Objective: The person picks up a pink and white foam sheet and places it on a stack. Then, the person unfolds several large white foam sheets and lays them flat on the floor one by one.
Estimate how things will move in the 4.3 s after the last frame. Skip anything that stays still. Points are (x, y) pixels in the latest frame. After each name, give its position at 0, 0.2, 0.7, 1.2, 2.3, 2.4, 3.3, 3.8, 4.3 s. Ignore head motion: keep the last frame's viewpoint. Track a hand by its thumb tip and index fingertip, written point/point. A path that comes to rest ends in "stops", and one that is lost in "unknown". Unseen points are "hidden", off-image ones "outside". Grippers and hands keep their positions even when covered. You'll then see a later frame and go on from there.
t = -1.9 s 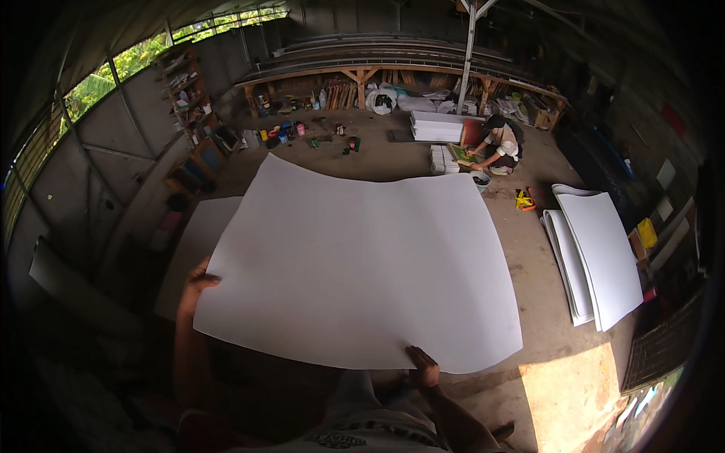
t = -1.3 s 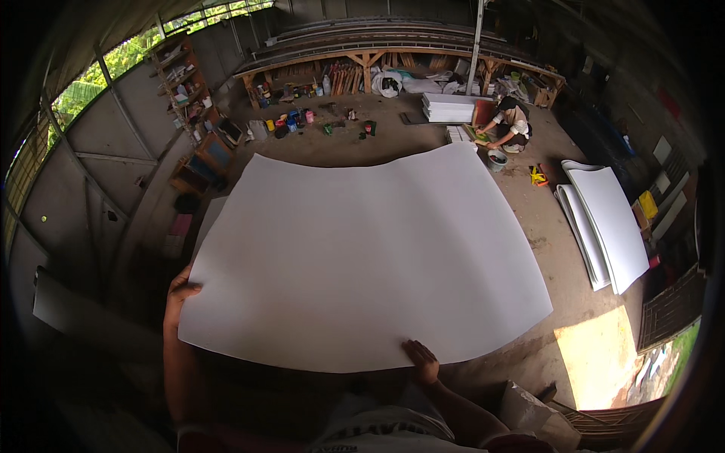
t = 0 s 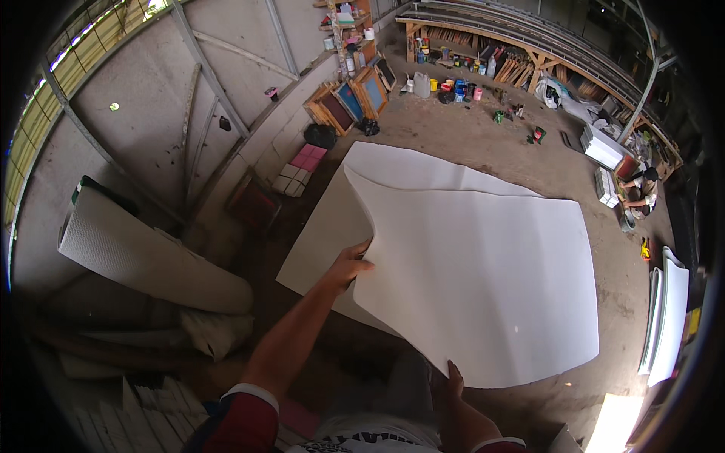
large white foam sheet: (476, 281) (454, 257) (410, 231) (400, 241) (427, 271) (429, 269) (427, 264) stops
left hand: (373, 268)/(382, 239) (342, 230)/(353, 205) (293, 230)/(297, 221) (282, 266)/(281, 263) (296, 270)/(291, 256) (309, 284)/(314, 267) (336, 299)/(346, 292) (337, 299)/(344, 292) (337, 303)/(337, 301)
right hand: (443, 372)/(451, 359) (414, 355)/(422, 336) (365, 323)/(368, 306) (350, 319)/(344, 306) (410, 346)/(415, 356) (411, 346)/(417, 358) (417, 327)/(424, 342) stops

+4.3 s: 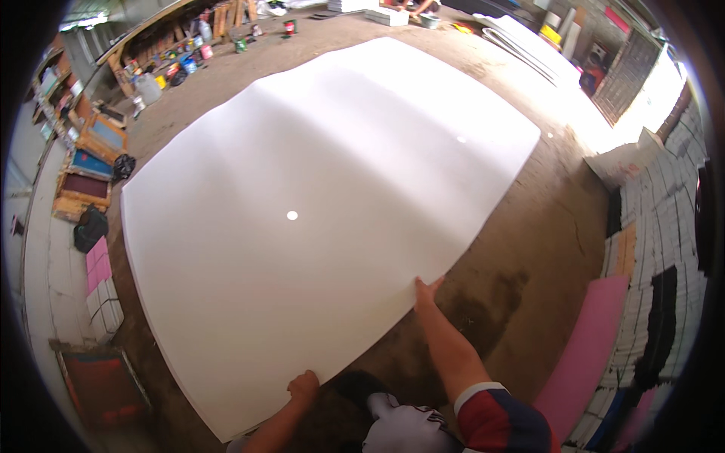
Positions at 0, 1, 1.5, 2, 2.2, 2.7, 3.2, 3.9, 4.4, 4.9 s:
large white foam sheet: (323, 206) (290, 219) (290, 218) (309, 207) (313, 208) (300, 218) (298, 218) (300, 219) (302, 215) (309, 211)
large white foam sheet: hidden hidden hidden hidden hidden hidden hidden (262, 430) (240, 418) (242, 420)
left hand: (312, 380)/(307, 378) (326, 378)/(323, 377) (319, 384)/(315, 381) (313, 385)/(311, 384) (312, 385)/(309, 384) (290, 398)/(295, 406) (295, 388)/(304, 391) (297, 391)/(304, 393) (267, 377)/(276, 380) (263, 378)/(274, 378)
right hand: (419, 278)/(445, 276) (436, 271)/(459, 269) (429, 278)/(452, 273) (419, 286)/(448, 284) (419, 287)/(448, 285) (437, 273)/(435, 279) (443, 263)/(442, 265) (451, 269)/(449, 272) (444, 248)/(442, 253) (444, 246)/(445, 255)

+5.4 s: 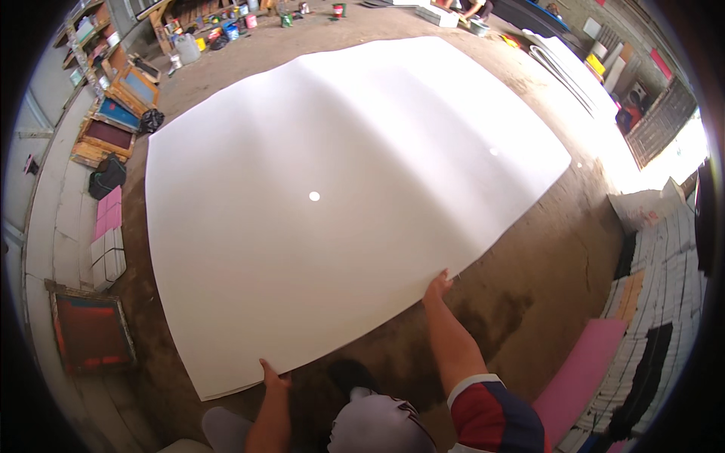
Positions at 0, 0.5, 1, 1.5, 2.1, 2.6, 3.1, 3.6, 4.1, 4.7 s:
large white foam sheet: (334, 188) (333, 187) (361, 161) stops
left hand: (259, 357)/(272, 355) (267, 358)/(270, 365) (309, 358)/(274, 348) (351, 348)/(346, 352) (506, 398)/(475, 402) (632, 191)/(615, 200) (628, 150)/(617, 153) (621, 122)/(614, 124) (606, 108)/(601, 110) (609, 95)/(605, 96)
right hand: (449, 268)/(446, 275) (427, 268)/(447, 262) (397, 282)/(413, 264) (436, 360)/(443, 351) (586, 364)/(581, 361) (667, 197)/(659, 203) (661, 166)/(657, 173) (654, 144)/(651, 150) (651, 135)/(650, 140) (638, 121)/(637, 126)

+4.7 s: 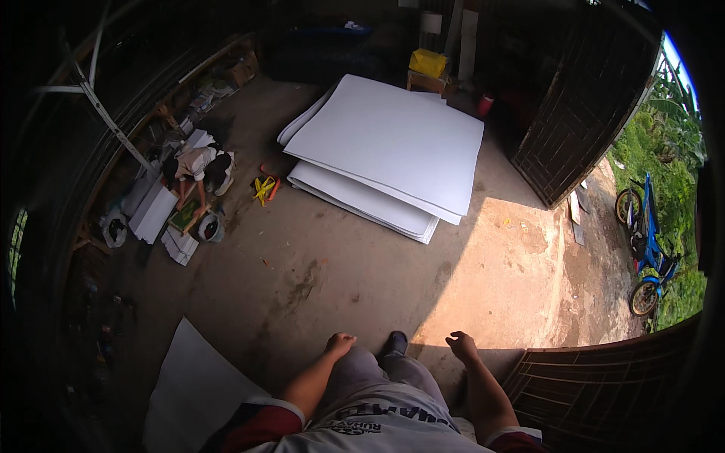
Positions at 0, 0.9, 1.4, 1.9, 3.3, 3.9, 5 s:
large white foam sheet: (391, 143) (391, 143) (387, 162) (390, 142) (364, 150) (352, 188) (331, 232)
left hand: (354, 338)/(349, 339) (367, 248)/(366, 254) (393, 246)/(394, 251) (405, 228)/(405, 233) (380, 160)/(383, 165) (352, 216)/(354, 219) (313, 283)/(318, 287)
right hand: (445, 339)/(451, 335) (410, 230)/(417, 218) (408, 215)/(407, 196) (427, 165)/(422, 165) (430, 177)/(423, 171) (415, 241)/(406, 234) (366, 323)/(364, 318)

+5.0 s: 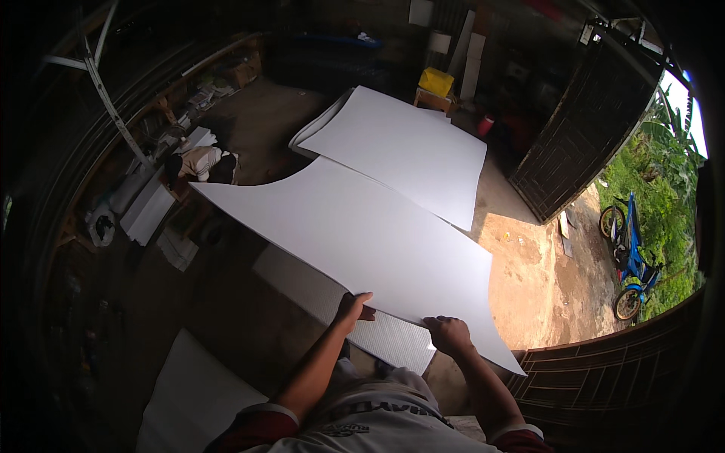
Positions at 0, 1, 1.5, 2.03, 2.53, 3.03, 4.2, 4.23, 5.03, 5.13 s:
large white foam sheet: (379, 243) (356, 386) (389, 394) outside outside outside hidden hidden hidden hidden
left hand: (370, 293)/(371, 297) (365, 375)/(366, 377) (317, 380)/(320, 376) (341, 440)/(344, 435) outside unknown
right hand: (430, 327)/(426, 323) (429, 414)/(424, 408) (429, 451)/(436, 444) outside outside outside unknown

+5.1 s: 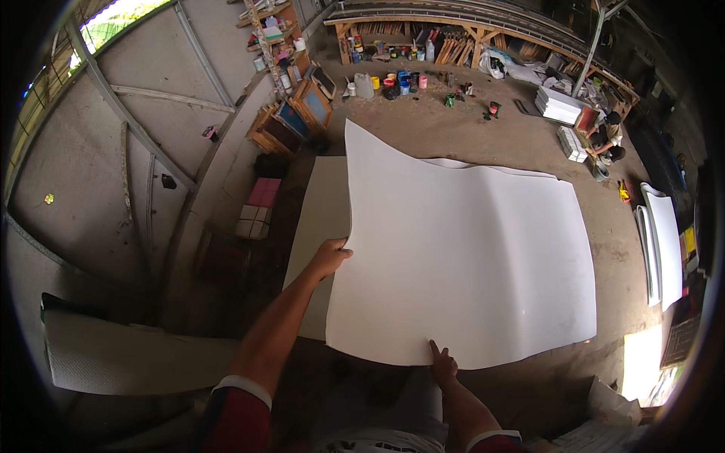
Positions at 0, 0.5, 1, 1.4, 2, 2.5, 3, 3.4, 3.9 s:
large white foam sheet: (464, 258) (375, 242) (331, 240) (345, 244) (430, 273) (460, 280) (456, 278) (445, 275) (445, 275)
left hand: (353, 254)/(352, 245) (276, 259)/(277, 252) (262, 267)/(261, 261) (270, 314)/(267, 307) (376, 358)/(372, 367) (391, 351)/(390, 365) (400, 350)/(402, 358) (391, 352)/(381, 337) (393, 346)/(387, 335)
right hand: (436, 363)/(433, 342) (372, 347)/(371, 332) (346, 340)/(347, 328) (321, 333)/(331, 329) (439, 358)/(443, 368) (452, 363)/(452, 370) (464, 354)/(465, 360) (450, 328)/(464, 321) (449, 329)/(462, 320)

